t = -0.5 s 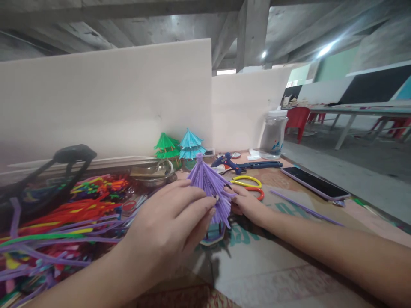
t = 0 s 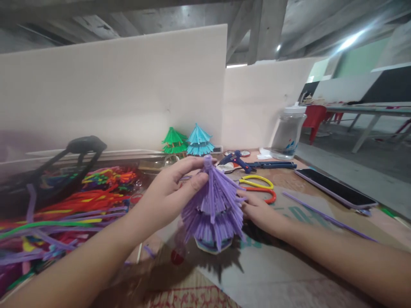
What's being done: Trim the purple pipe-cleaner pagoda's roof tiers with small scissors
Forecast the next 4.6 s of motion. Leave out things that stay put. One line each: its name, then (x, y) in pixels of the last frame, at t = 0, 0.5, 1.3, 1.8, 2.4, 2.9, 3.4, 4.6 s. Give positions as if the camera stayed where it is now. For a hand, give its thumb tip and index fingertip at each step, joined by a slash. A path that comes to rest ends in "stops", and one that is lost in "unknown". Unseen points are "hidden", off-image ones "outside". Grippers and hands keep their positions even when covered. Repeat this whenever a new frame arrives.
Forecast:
purple pipe-cleaner pagoda: (213, 208) (209, 210) (203, 212) (202, 215) (203, 214) (204, 214) (204, 213) (209, 195)
small dark thread-snip scissors: hidden (242, 171) (226, 179) (223, 181) (225, 181) (224, 180) (232, 173) (237, 162)
left hand: (206, 175)/(213, 165) (208, 173)/(209, 168) (204, 167)/(205, 170) (206, 169)/(207, 173) (203, 171)/(211, 169) (204, 171)/(216, 168) (204, 176)/(206, 167) (210, 180)/(207, 155)
right hand: (231, 204)/(229, 208) (249, 175)/(234, 177) (236, 187)/(226, 175) (232, 188)/(226, 175) (235, 189)/(229, 175) (233, 189)/(226, 175) (243, 175)/(236, 166) (240, 166)/(236, 155)

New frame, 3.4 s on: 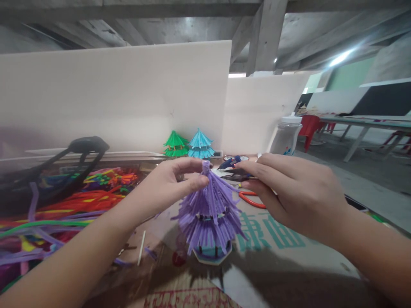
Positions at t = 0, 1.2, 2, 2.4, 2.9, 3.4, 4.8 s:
purple pipe-cleaner pagoda: (209, 213) (213, 197) (207, 205) (206, 204) (202, 200) (203, 202) (204, 204)
small dark thread-snip scissors: (238, 176) (241, 166) (237, 174) (234, 178) (230, 181) (229, 187) (229, 189)
left hand: (211, 178)/(211, 170) (215, 182)/(212, 159) (202, 163)/(198, 168) (207, 163)/(203, 157) (203, 164)/(203, 165) (204, 165)/(205, 168) (207, 168)/(207, 169)
right hand: (248, 178)/(241, 169) (244, 170)/(240, 159) (244, 177)/(238, 168) (239, 181)/(234, 173) (238, 184)/(233, 176) (236, 190)/(231, 183) (237, 192)/(232, 185)

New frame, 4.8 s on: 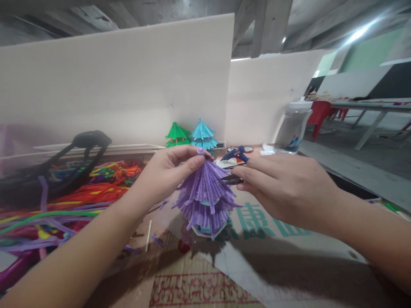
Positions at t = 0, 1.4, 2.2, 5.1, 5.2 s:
small dark thread-snip scissors: (232, 180) (230, 183) (229, 184) (279, 156) (258, 192)
right hand: (241, 182)/(235, 175) (243, 185)/(233, 177) (241, 186)/(234, 180) (261, 183)/(243, 185) (259, 189)/(240, 200)

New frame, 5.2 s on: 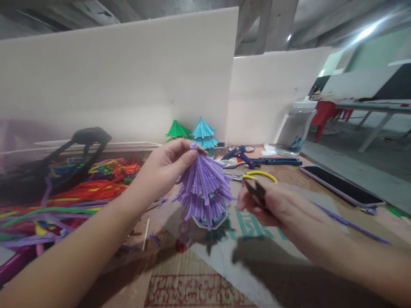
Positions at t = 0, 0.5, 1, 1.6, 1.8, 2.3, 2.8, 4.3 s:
purple pipe-cleaner pagoda: (205, 188) (206, 192) (214, 198) stops
small dark thread-snip scissors: (258, 193) (242, 182) (242, 188) (239, 190) (239, 190) (240, 190) stops
left hand: (202, 151)/(203, 154) (204, 158)/(204, 160) (209, 164)/(212, 166) (210, 167)/(216, 167) stops
right hand: (258, 191)/(238, 201) (246, 192)/(245, 193) (249, 193)/(245, 188) (248, 194)/(243, 187) (251, 192)/(244, 187) (253, 192)/(244, 188) (253, 193)/(247, 190) (255, 196)/(247, 189)

